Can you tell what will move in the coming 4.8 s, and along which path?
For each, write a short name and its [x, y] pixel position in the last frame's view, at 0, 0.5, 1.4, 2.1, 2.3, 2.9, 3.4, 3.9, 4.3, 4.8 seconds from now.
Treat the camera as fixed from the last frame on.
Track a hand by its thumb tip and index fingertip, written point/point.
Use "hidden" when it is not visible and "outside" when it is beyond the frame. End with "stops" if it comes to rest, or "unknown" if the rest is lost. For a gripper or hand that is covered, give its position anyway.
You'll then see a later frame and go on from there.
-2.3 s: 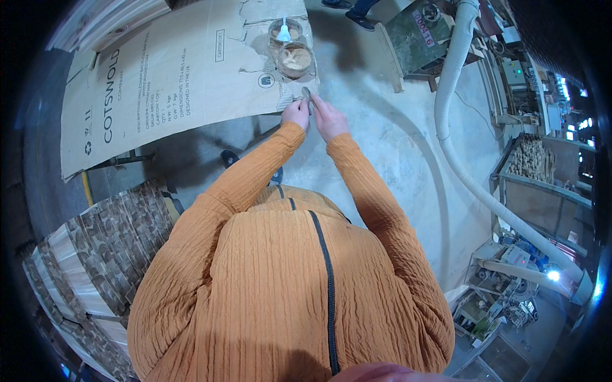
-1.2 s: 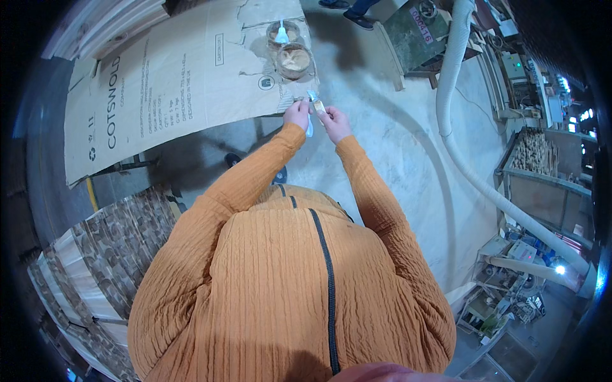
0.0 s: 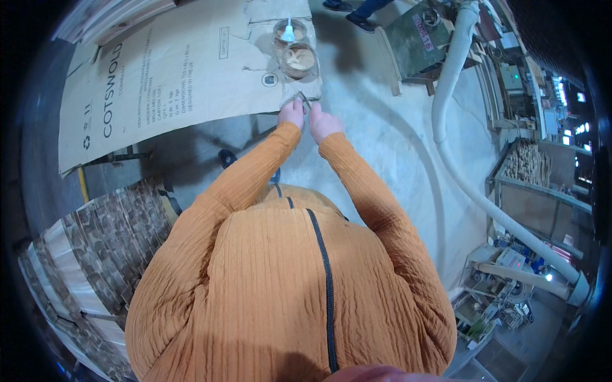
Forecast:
small knife with wooden handle: [307, 102] [306, 101] [313, 100] [290, 94] [283, 93] [280, 95] [280, 97] [278, 97] [282, 98] [285, 99]
left hand: [299, 97]/[303, 113] [300, 97]/[303, 113] [301, 98]/[306, 110] [272, 95]/[269, 100] [272, 96]/[268, 100] [274, 100]/[271, 96] [274, 101]/[271, 95] [276, 107]/[275, 102] stops
right hand: [313, 115]/[318, 115] [314, 117]/[318, 115] [316, 112]/[322, 112] [296, 113]/[294, 91] [291, 110]/[286, 89] [289, 113]/[284, 90] [289, 113]/[284, 89] [289, 114]/[280, 90] [294, 117]/[285, 91] [297, 117]/[287, 94]

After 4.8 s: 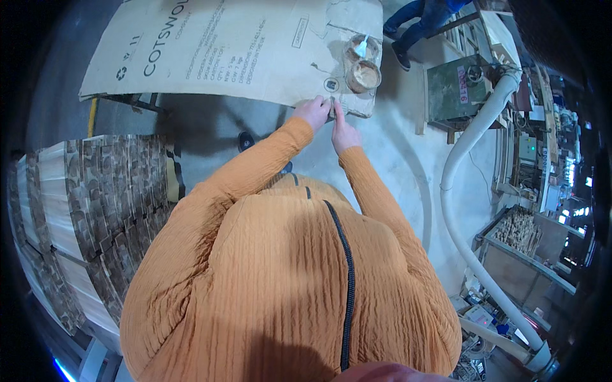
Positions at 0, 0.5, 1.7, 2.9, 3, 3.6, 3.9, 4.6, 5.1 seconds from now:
small knife with wooden handle: [333, 105] [331, 100] [348, 168] [347, 109] [347, 109] [347, 103] stops
left hand: [325, 111]/[328, 104] [327, 105]/[324, 100] [324, 139]/[323, 140] [344, 104]/[339, 104] stops
right hand: [338, 126]/[337, 101] [335, 118]/[336, 97] [340, 180]/[354, 163] [344, 113]/[351, 111] [344, 113]/[351, 111] [344, 109]/[351, 106] [344, 109]/[351, 107] [344, 109]/[349, 106] [346, 108]/[347, 103]

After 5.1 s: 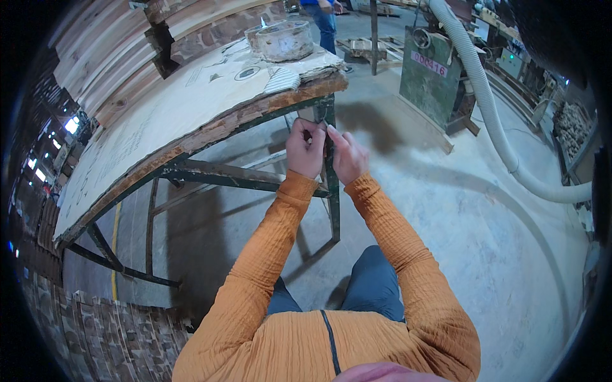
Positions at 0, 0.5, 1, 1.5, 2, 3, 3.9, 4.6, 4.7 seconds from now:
small knife with wooden handle: [327, 128] [329, 130] [329, 128] [329, 128] [328, 128] [378, 219] [390, 191] outside outside
small white plastic spatula: hidden hidden hidden hidden hidden hidden hidden [138, 151] [163, 143]
left hand: [321, 126]/[316, 132] [318, 126]/[312, 134] [319, 128]/[314, 135] [316, 126]/[311, 134] [315, 127]/[310, 135] [346, 229]/[340, 226] [325, 259]/[320, 249] [140, 122]/[143, 129] [159, 117]/[161, 127]
right hand: [336, 143]/[326, 127] [336, 147]/[328, 131] [336, 148]/[329, 132] [333, 147]/[327, 132] [332, 147]/[323, 132] [373, 225]/[374, 225] [398, 205]/[395, 207] [371, 26]/[373, 34] [345, 9]/[346, 16]

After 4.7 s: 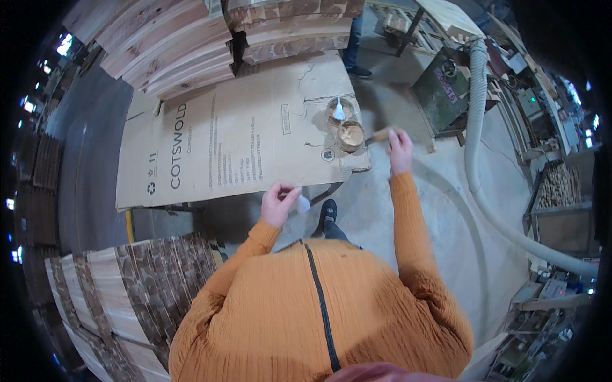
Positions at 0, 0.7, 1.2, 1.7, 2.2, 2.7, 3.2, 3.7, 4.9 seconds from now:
small knife with wooden handle: [380, 136] [322, 83] [323, 98] stops
small white plastic spatula: [301, 202] [339, 132] [349, 133] stops
thick wooden panel with chalk marks: hidden hidden hidden hidden hidden hidden hidden [166, 51] [209, 106]
left hand: [299, 191]/[295, 190] [339, 125]/[335, 123] [319, 110]/[310, 105] [133, 76]/[137, 76] [72, 34]/[76, 33] unknown
right hand: [390, 132]/[388, 132] [323, 85]/[324, 83] [362, 76]/[358, 76] outside unknown

